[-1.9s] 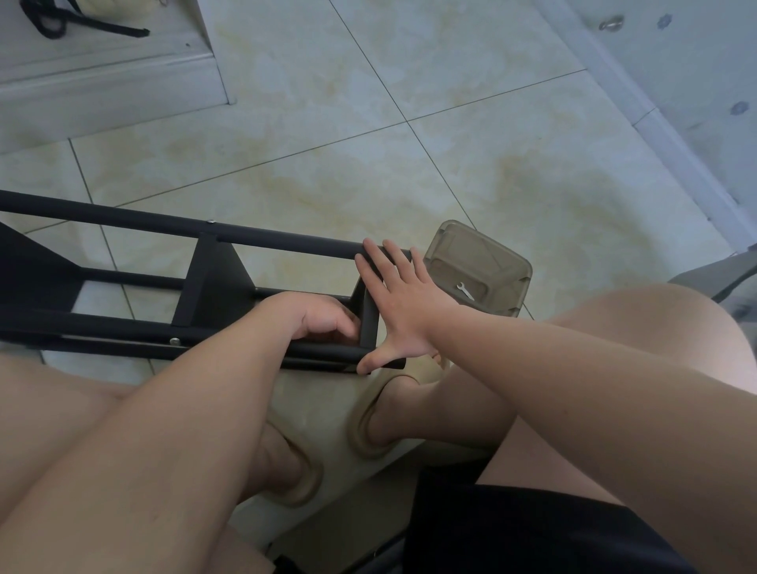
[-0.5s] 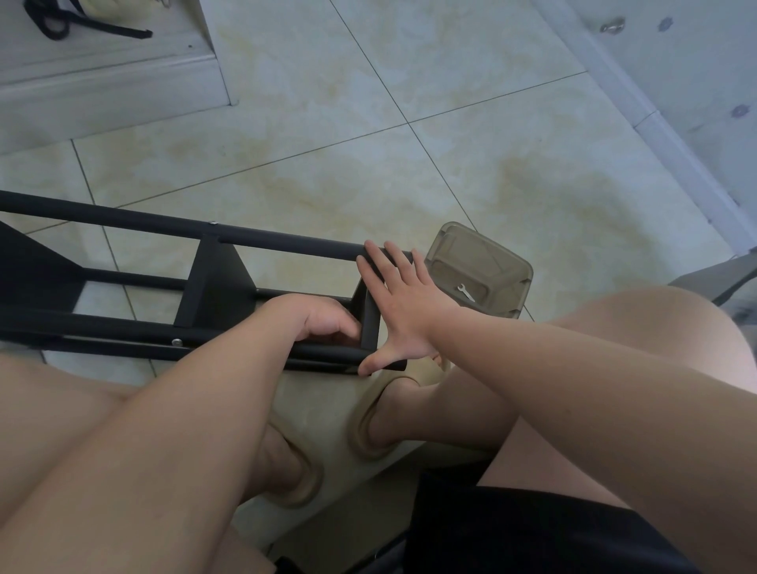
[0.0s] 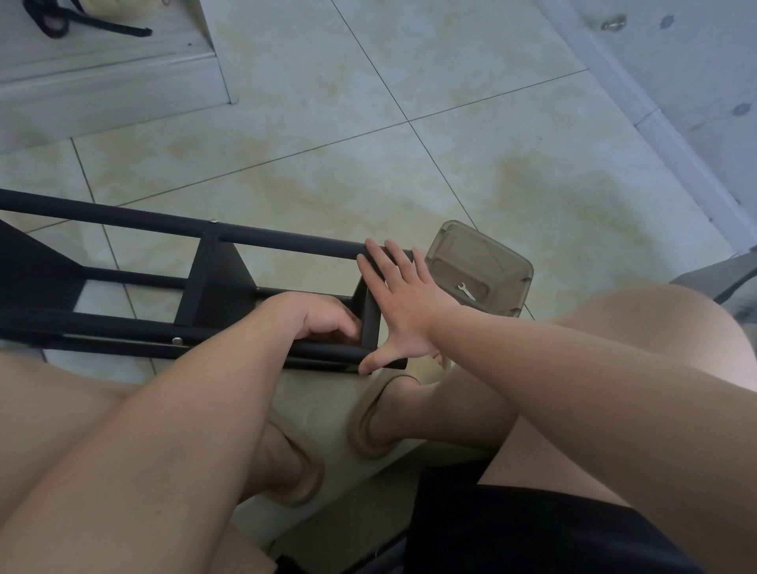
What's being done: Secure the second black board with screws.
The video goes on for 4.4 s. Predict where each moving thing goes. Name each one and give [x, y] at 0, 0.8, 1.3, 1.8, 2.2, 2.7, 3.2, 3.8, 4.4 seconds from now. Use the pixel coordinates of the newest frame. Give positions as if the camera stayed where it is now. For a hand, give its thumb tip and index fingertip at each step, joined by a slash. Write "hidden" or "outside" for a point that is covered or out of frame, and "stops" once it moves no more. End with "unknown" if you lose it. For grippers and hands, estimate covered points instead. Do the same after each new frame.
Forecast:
black three-tier rack: [215, 288] [215, 288] [215, 288] [193, 273] [186, 219] [169, 194] [186, 218] [200, 232] [205, 230]
left hand: [355, 346]/[365, 350] [351, 344]/[364, 346] [308, 337]/[301, 333] [298, 311]/[279, 307] [290, 210]/[269, 217] [263, 189]/[244, 183] [223, 154]/[221, 141] [201, 122]/[205, 113] [231, 138]/[220, 118]
right hand: [355, 369]/[363, 252] [354, 368]/[363, 252] [348, 369]/[355, 260] [355, 307]/[355, 286] [349, 193]/[344, 183] [334, 176]/[322, 132] [350, 144]/[329, 122] [312, 103]/[304, 95] [311, 117]/[305, 98]

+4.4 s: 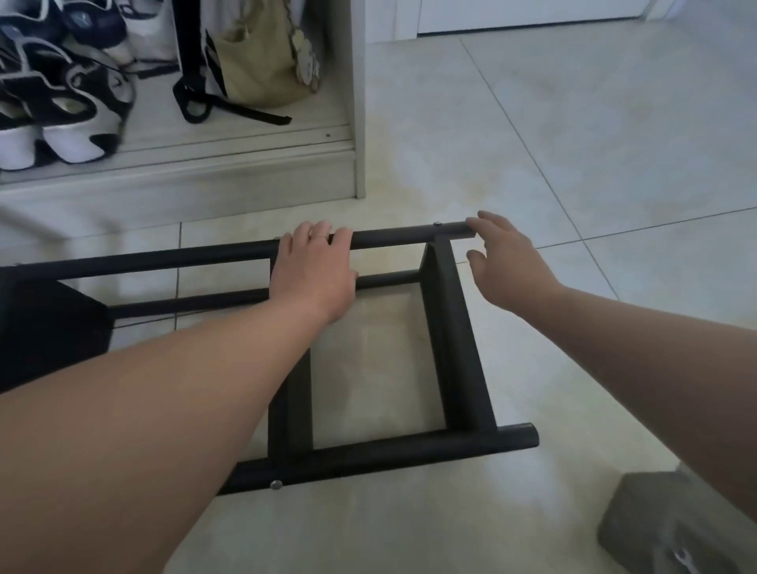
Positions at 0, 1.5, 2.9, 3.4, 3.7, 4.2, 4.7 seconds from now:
black three-tier rack: [290, 361] [279, 327] stops
silver screw: hidden hidden hidden [522, 456] [510, 475] [505, 464] [495, 457]
left hand: [352, 265]/[345, 236] [665, 535]/[647, 533] [490, 555]/[455, 523] [459, 392]/[443, 405] [489, 399]/[475, 424] [492, 406]/[476, 434] [482, 400]/[468, 431]
right hand: [475, 249]/[468, 218] outside/[682, 573] outside [552, 468]/[540, 475] [536, 488]/[530, 493] [520, 484]/[518, 486] [504, 468]/[507, 473]

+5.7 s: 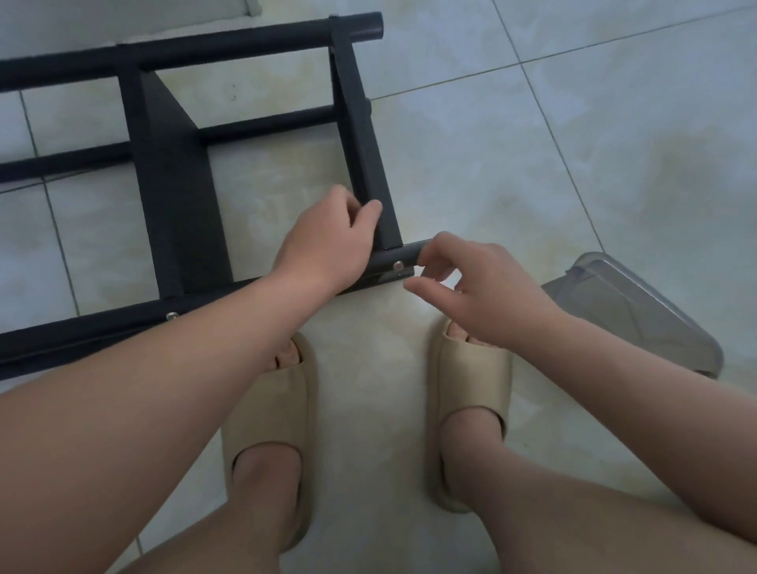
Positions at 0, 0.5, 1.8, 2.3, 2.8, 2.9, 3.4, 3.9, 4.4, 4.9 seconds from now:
small metal nut: hidden hidden [602, 291] [434, 239] hidden hidden hidden hidden hidden hidden
left hand: [374, 198]/[361, 220] [538, 311]/[527, 296] [538, 280]/[534, 297] [442, 237]/[469, 235] [348, 219]/[367, 214] [367, 237]/[385, 237] [370, 247]/[382, 247] [376, 243]/[372, 246] [385, 251]/[388, 252] [386, 248]/[394, 253]
right hand: [408, 279]/[425, 273] [572, 322]/[562, 300] [601, 299]/[609, 297] [494, 219]/[491, 210] [390, 283]/[374, 171] [388, 285]/[366, 174] [372, 275]/[349, 154] [371, 271]/[350, 157] [370, 271]/[352, 162] [370, 272]/[352, 163]

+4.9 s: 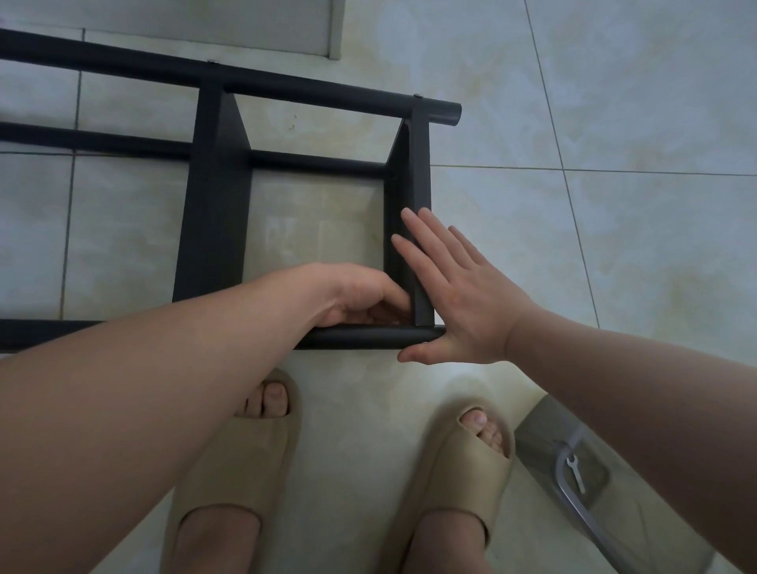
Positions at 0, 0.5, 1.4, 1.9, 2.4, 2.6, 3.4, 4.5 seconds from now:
right hand: [393, 349]/[401, 233] [394, 349]/[400, 233] [394, 348]/[401, 234] [394, 347]/[401, 235] [394, 348]/[401, 235] [395, 347]/[401, 235] [394, 348]/[398, 250] [394, 349]/[398, 250]

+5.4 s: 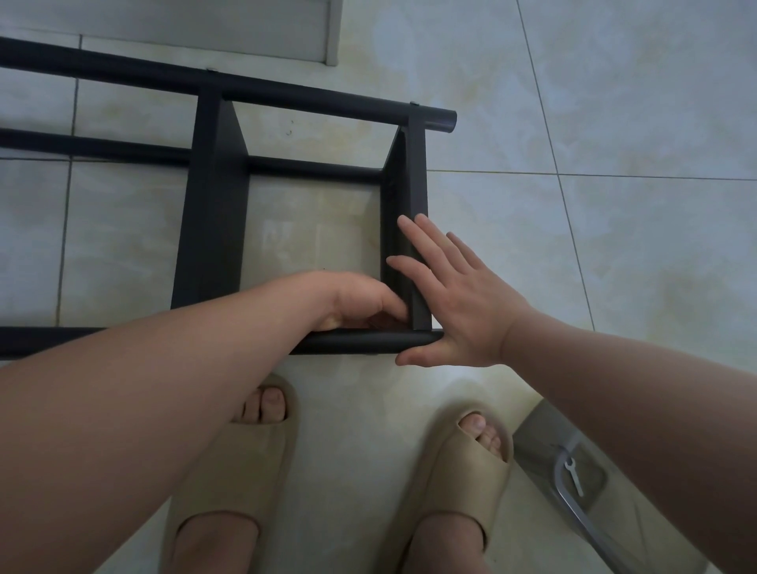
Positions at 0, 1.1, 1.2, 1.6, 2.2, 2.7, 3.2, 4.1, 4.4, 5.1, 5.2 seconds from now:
black three-tier rack: [212, 202] [212, 202] [212, 202] [212, 202] [212, 202] [212, 202] [218, 225] [215, 203] stops
left hand: [403, 326]/[411, 337] [399, 327]/[415, 330] [397, 327]/[414, 328] [405, 327]/[412, 334] [400, 327]/[418, 331] [406, 327]/[413, 337] [406, 356]/[410, 362] [401, 360]/[413, 362] [397, 361]/[416, 361] [392, 335]/[406, 332] [392, 331]/[407, 329]
right hand: [392, 354]/[395, 256] [392, 354]/[397, 256] [393, 353]/[396, 255] [392, 351]/[402, 234] [393, 351]/[405, 232] [392, 353]/[403, 234] [394, 395]/[404, 253] [389, 391]/[403, 254] [390, 390]/[403, 254] [384, 363]/[393, 234] [386, 360]/[392, 231]

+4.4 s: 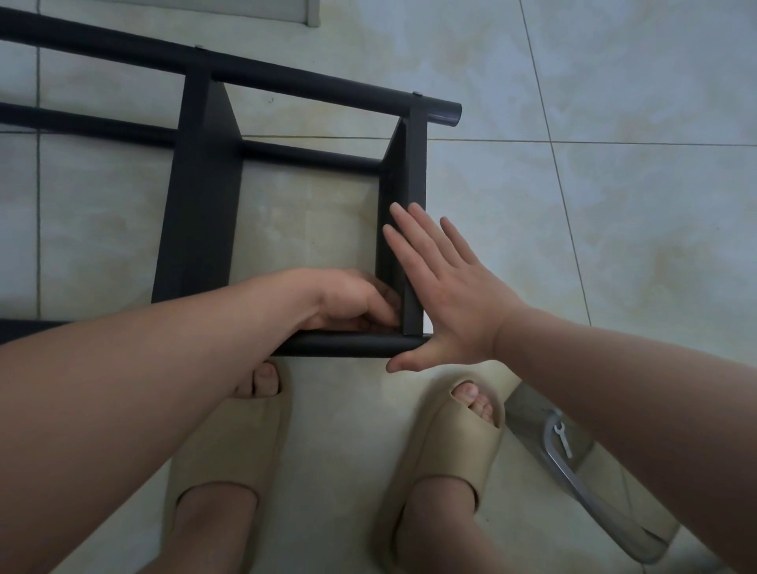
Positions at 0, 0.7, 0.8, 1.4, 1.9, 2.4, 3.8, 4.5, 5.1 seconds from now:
left hand: [388, 332]/[407, 331] [383, 306]/[397, 303] [383, 303]/[398, 299] [388, 303]/[402, 305] [383, 306]/[399, 306] [386, 304]/[403, 309] [388, 305]/[396, 310] [384, 304]/[398, 305] [391, 302]/[397, 306]
right hand: [382, 360]/[393, 223] [375, 333]/[381, 202] stops

